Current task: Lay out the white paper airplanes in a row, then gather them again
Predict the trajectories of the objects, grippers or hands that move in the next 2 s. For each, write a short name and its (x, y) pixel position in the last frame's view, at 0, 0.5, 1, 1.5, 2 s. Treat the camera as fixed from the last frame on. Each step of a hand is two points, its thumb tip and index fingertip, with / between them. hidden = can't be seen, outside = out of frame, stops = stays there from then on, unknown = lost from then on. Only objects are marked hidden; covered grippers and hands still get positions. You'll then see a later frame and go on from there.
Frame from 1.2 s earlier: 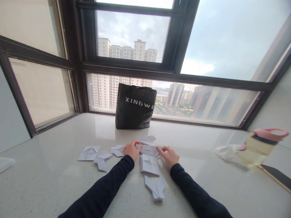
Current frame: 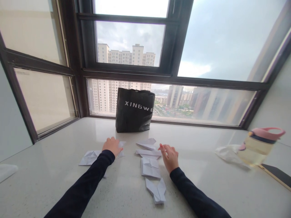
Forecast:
white winged origami piece: (121, 147) (152, 158) (155, 169) (158, 181) (158, 185)
left hand: (122, 148)/(120, 146) (157, 159)/(154, 159) (154, 169)/(155, 173) (153, 181)/(155, 169) (151, 187)/(155, 173)
right hand: (160, 146)/(159, 151) (158, 163)/(161, 169) (157, 173)/(159, 177) (159, 188)/(168, 193) (164, 195)/(169, 197)

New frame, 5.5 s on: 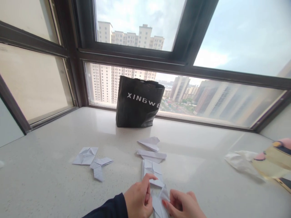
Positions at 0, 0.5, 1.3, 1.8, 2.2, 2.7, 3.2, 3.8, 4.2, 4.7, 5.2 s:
white winged origami piece: (99, 167) (99, 167) (158, 182) (163, 195) (161, 203) (163, 205) stops
square white origami piece: (85, 156) (85, 156) (85, 156) (85, 156) (85, 156) (85, 156) (100, 150) (160, 162) (156, 163) (154, 168) (153, 171)
left hand: (146, 202)/(158, 181) (127, 167)/(133, 159) (160, 178)/(151, 181) (161, 186)/(150, 190) (153, 198)/(149, 194) (121, 156)/(123, 151) (99, 159)/(109, 146) (157, 189)/(166, 158) (145, 167)/(152, 155) (149, 165)/(152, 164) (145, 172)/(148, 170)

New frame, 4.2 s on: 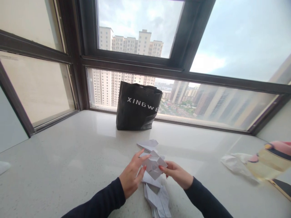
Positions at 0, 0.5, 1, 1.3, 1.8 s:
square white origami piece: (155, 165) (153, 171) (151, 174) stops
left hand: (144, 169)/(151, 158) (148, 167)/(151, 166) (144, 174)/(148, 173) (146, 168)/(145, 165) (150, 193)/(150, 188)
right hand: (159, 168)/(158, 172) (158, 167)/(159, 153) (160, 176)/(156, 159) (163, 171)/(161, 162) (162, 195)/(163, 188)

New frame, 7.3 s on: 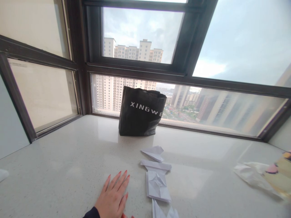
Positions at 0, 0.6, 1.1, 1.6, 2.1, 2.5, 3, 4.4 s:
long narrow white paper airplane: (156, 166) (156, 166) (156, 166) (155, 160) (151, 168) (153, 169) (153, 169) hidden
white winged origami piece: (164, 213) (164, 213) (164, 213) (152, 189) (138, 179) (137, 180) (135, 180) hidden
square white origami piece: (158, 185) (158, 185) (158, 185) (149, 174) hidden hidden hidden hidden
pointed white paper airplane: (153, 153) (153, 153) (153, 153) (153, 153) (153, 153) (153, 153) (154, 155) (146, 158)
stack of square white origami: (157, 191) (157, 191) (157, 191) (148, 178) (144, 176) (144, 177) (144, 176) (143, 187)
stack of white winged origami: hidden hidden outside (155, 203) (131, 177) (129, 174) (129, 174) hidden

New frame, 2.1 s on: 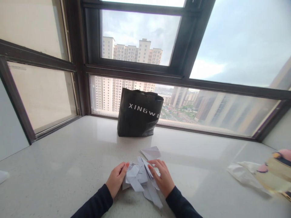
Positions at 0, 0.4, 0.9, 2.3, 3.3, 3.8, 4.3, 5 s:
pointed white paper airplane: (151, 153) (151, 153) (151, 155) (143, 159) hidden hidden hidden hidden
stack of square white origami: (141, 176) (141, 177) (141, 176) (140, 187) (139, 185) (136, 191) (134, 197) (133, 206)
bunch of folded white papers: (145, 179) (144, 178) (145, 176) (143, 181) (139, 176) (139, 176) (141, 181) (140, 177)
left hand: (129, 164)/(128, 174) (129, 164)/(129, 160) (129, 165)/(129, 162) (139, 191)/(136, 164) (122, 160)/(124, 160) (122, 162)/(120, 153) (136, 182)/(134, 164) (132, 170)/(131, 162)
right hand: (150, 167)/(147, 165) (159, 162)/(158, 158) (158, 164)/(158, 154) (149, 168)/(144, 166) (146, 189)/(146, 162) (155, 166)/(154, 160) (149, 175)/(149, 158) (156, 165)/(154, 155)

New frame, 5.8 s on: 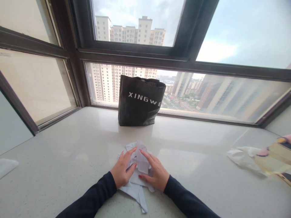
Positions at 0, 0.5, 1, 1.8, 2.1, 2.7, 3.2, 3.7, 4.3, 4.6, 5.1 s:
bunch of folded white papers: (138, 165) (139, 163) (141, 166) (141, 166) (141, 166) (141, 166) (141, 166) (141, 166) (145, 165) (145, 162) (148, 139)
left hand: (135, 166)/(138, 150) (122, 147)/(121, 140) (119, 147)/(119, 142) (121, 148)/(121, 142) (121, 148)/(122, 142) (122, 148)/(122, 143) (122, 148)/(122, 142) (124, 151)/(125, 144) (134, 158)/(133, 151) (141, 155)/(140, 149) (134, 143)/(140, 138)
right hand: (141, 177)/(141, 152) (155, 156)/(152, 148) (160, 150)/(156, 148) (160, 150)/(160, 144) (160, 150)/(159, 145) (160, 149)/(158, 145) (160, 149)/(159, 144) (159, 150)/(158, 145) (160, 148)/(157, 150) (144, 159)/(146, 151) (150, 149)/(146, 132)

